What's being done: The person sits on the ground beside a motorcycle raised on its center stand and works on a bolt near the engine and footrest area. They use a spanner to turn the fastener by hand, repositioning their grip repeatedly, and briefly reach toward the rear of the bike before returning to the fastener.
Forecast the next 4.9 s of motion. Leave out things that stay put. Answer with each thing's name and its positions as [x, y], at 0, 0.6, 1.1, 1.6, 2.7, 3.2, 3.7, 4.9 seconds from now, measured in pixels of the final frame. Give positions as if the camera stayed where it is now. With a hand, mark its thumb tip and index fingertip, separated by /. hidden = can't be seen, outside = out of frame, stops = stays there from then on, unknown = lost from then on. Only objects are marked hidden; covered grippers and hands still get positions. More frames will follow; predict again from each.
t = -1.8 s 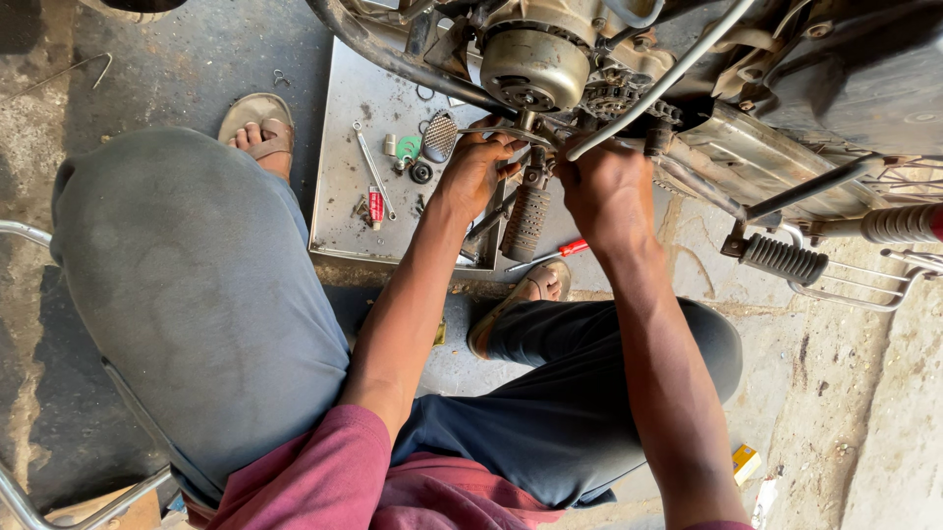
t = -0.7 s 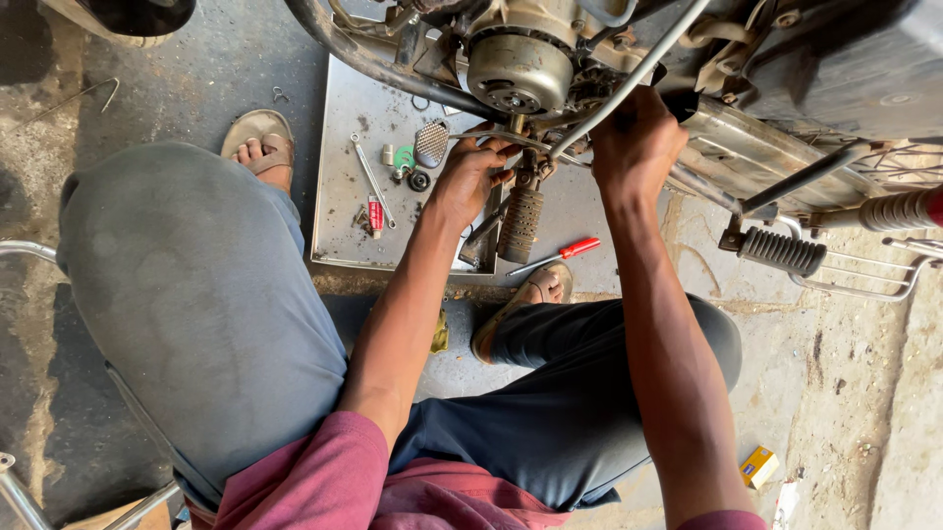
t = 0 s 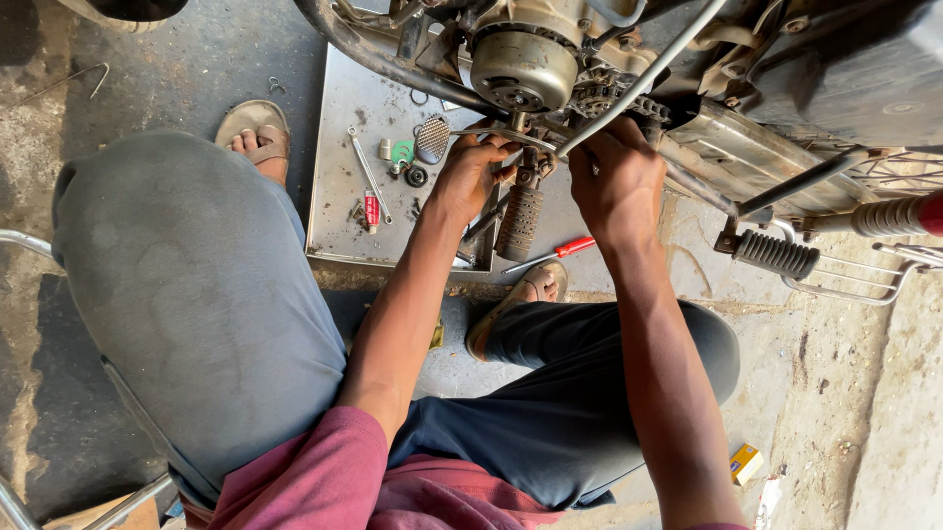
steel combination spanner: [563, 137] [552, 138] [544, 141] [545, 141] [575, 141] [567, 140] [560, 140] hidden
right hand: [580, 150]/[579, 137] [568, 157]/[566, 150] [553, 167]/[550, 151] [556, 160]/[556, 141] [601, 142]/[601, 122] [589, 151]/[587, 138] [580, 156]/[575, 141] [542, 163]/[553, 147]

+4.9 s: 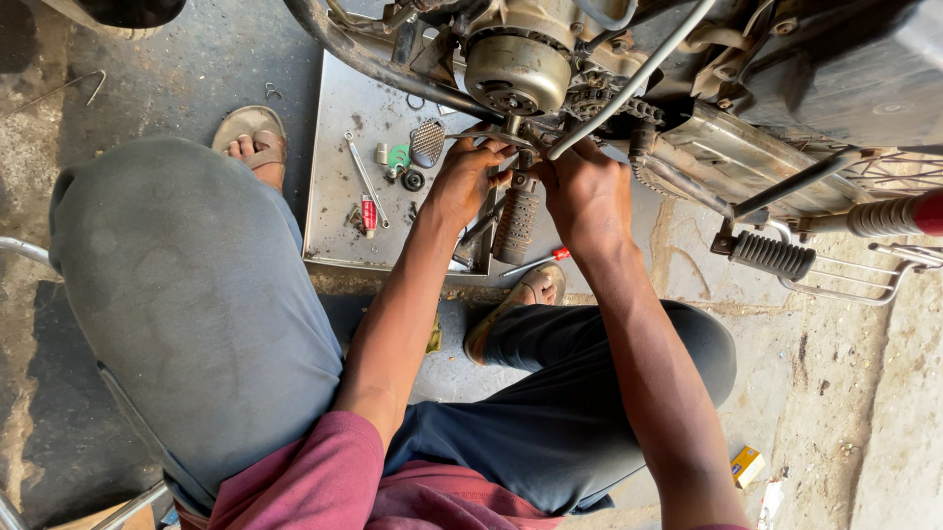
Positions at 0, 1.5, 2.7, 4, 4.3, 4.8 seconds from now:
right hand: [534, 165]/[545, 149] [549, 167]/[550, 152] [602, 106]/[614, 91] [560, 169]/[553, 154] stops

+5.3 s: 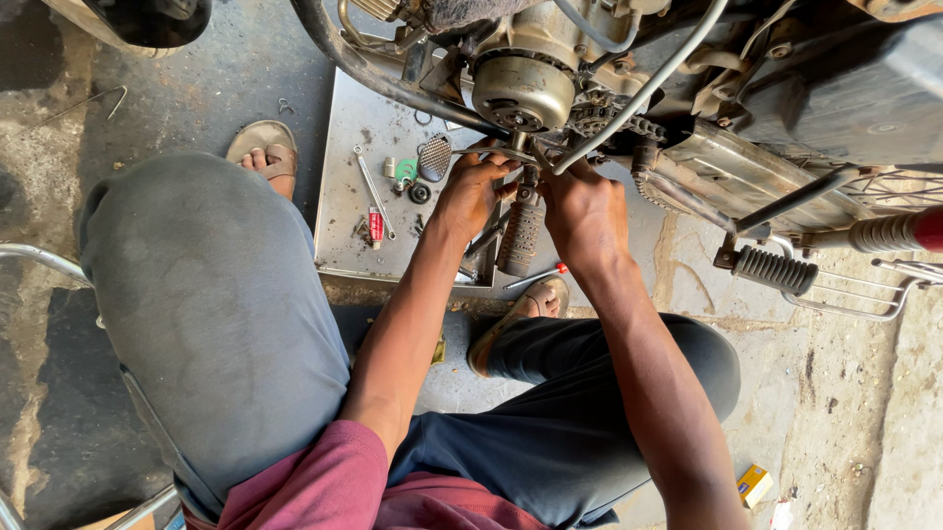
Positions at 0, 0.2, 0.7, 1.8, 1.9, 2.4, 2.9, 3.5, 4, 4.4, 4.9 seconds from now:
steel combination spanner: [541, 156] [546, 151] hidden [551, 148] [550, 147] [550, 148] [562, 152] [573, 158] [585, 165] [569, 163] [567, 158]
left hand: [505, 167]/[501, 135] [503, 170]/[501, 136] [504, 173]/[505, 136] [509, 170]/[502, 138] [509, 171]/[501, 138] [510, 169]/[501, 138] [524, 166]/[511, 132] [524, 161]/[492, 122] [525, 163]/[497, 122] [530, 165]/[505, 120] [527, 171]/[501, 133]
right hand: [543, 187]/[543, 173] [550, 170]/[553, 153] [594, 122]/[616, 113] [569, 161]/[577, 155] [563, 167]/[577, 158] [562, 168]/[573, 156] [587, 156]/[592, 151] [598, 167]/[611, 159] [618, 178]/[631, 169] [586, 174]/[601, 160] [590, 173]/[602, 161]

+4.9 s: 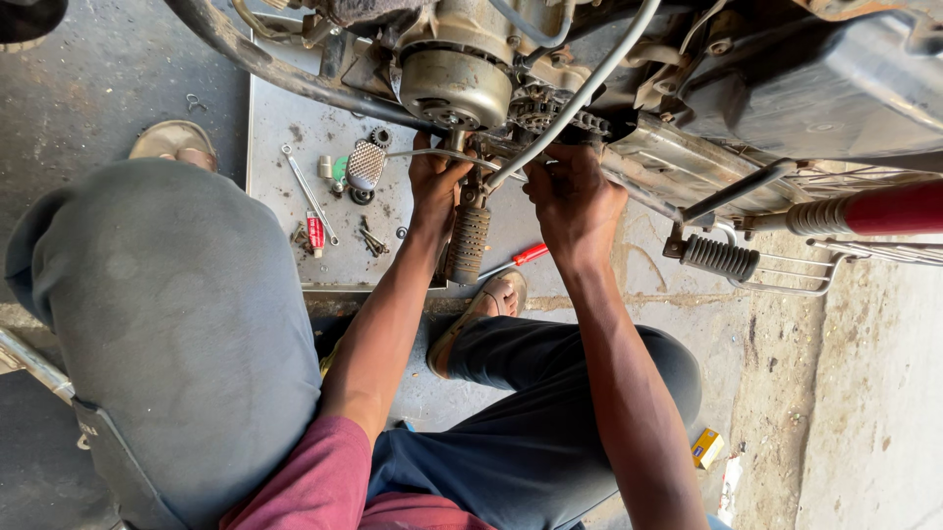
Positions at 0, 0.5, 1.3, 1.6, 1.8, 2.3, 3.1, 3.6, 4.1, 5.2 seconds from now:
steel combination spanner: [510, 150] [511, 152] [517, 154] [516, 155] [516, 156] [518, 156] [518, 156] [460, 192] [373, 193] [362, 228]
left hand: [473, 162]/[444, 122] [470, 162]/[445, 117] [470, 162]/[444, 118] [467, 164]/[443, 125] [471, 158]/[440, 115] [472, 165]/[447, 125] [471, 161]/[441, 124] [368, 169]/[404, 170] [372, 160]/[377, 162] [435, 151]/[437, 146]
right hand: [534, 166]/[546, 153] [534, 165]/[546, 150] [537, 171]/[553, 157] [535, 171]/[551, 157] [536, 170]/[550, 156] [536, 171]/[551, 156] [539, 172]/[554, 158] [505, 186]/[506, 176] [446, 123]/[442, 112] [462, 128]/[464, 129]

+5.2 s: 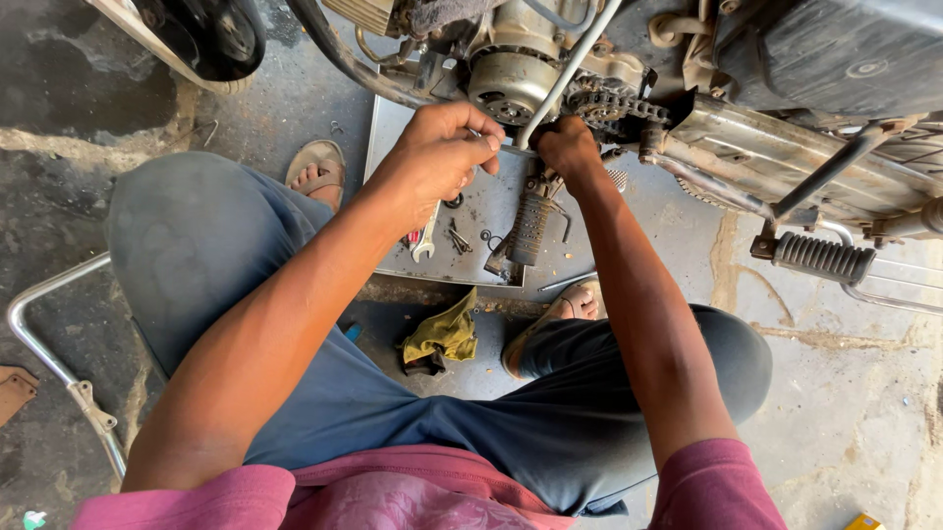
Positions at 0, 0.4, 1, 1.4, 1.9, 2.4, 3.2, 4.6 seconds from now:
steel combination spanner: [433, 211] [428, 215] [439, 213] [444, 212] [452, 209] [461, 207] [541, 173] hidden
left hand: [496, 143]/[500, 140] [488, 137]/[494, 132] [493, 135]/[497, 132] [496, 137]/[500, 132] [501, 135]/[510, 130] [507, 129]/[514, 124] [441, 150]/[480, 158] [525, 184]/[521, 151]
right hand: [547, 139]/[550, 141] [556, 148]/[549, 143] [544, 149]/[540, 145] [542, 147]/[541, 146] [546, 144]/[544, 144] [549, 135]/[555, 133] [568, 187]/[571, 180] [574, 126]/[598, 105]

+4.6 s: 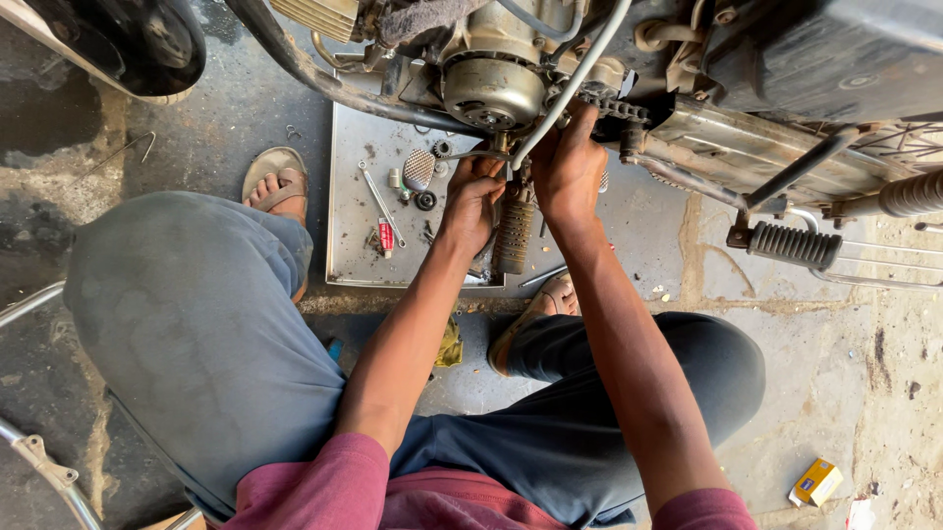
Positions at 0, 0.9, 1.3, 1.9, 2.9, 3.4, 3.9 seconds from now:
right hand: [548, 125]/[572, 103] [561, 168]/[562, 154] [555, 169]/[551, 155] [549, 144]/[544, 135] [548, 177]/[539, 158] [549, 200]/[521, 175] [546, 190]/[528, 166]

